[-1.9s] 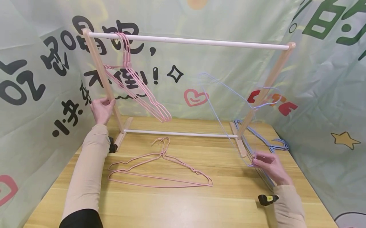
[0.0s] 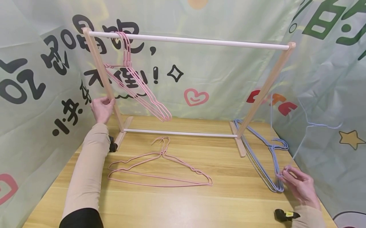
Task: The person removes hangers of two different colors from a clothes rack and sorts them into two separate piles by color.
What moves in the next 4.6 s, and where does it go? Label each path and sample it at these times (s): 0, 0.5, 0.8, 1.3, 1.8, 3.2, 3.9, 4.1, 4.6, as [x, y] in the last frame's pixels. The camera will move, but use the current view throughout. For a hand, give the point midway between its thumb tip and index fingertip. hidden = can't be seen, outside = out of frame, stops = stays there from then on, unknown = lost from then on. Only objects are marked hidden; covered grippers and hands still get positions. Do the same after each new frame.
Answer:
blue wire hanger: [289, 124] [270, 139] [267, 147] [267, 151] [266, 153] stops
right hand: [289, 173] [285, 176] [286, 179] [286, 182] [282, 174] [159, 103] [161, 105] stops

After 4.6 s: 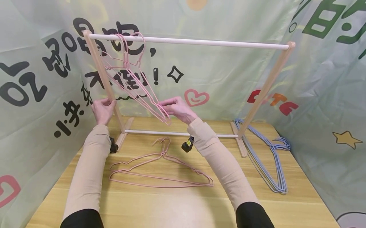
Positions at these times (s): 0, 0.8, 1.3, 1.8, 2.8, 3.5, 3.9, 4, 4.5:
pink wire hanger: [139, 87] [140, 90] [147, 97] [159, 107] [175, 131] [173, 151] [167, 162] [166, 164] [163, 170]
right hand: [162, 106] [163, 109] [171, 115] [180, 124] [202, 147] [207, 164] [203, 170] [202, 171] [199, 174]

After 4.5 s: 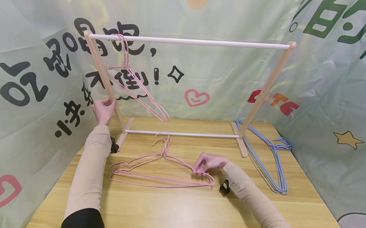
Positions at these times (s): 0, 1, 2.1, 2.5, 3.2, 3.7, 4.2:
right hand: [199, 174] [196, 163] [157, 104] [161, 103] [165, 105] stops

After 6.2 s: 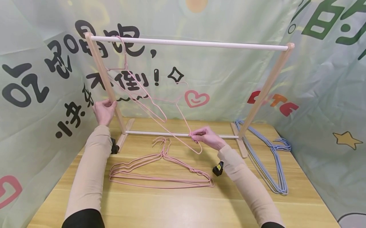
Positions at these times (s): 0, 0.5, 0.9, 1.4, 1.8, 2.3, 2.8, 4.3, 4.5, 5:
pink wire hanger: [170, 123] [170, 135] [170, 149] [167, 162] [163, 171] [161, 173] stops
right hand: [193, 137] [198, 148] [202, 156] [202, 165] [198, 169] [195, 171] [193, 160] [152, 106] stops

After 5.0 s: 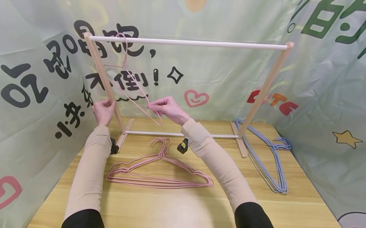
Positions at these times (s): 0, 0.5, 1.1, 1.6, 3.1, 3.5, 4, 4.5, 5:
pink wire hanger: [130, 90] [128, 89] [126, 92] [135, 101] [164, 130] [164, 146] [162, 164] [160, 172] [159, 173]
right hand: [151, 107] [149, 107] [150, 110] [160, 118] [194, 145] [198, 155] [198, 167] [195, 173] [194, 173]

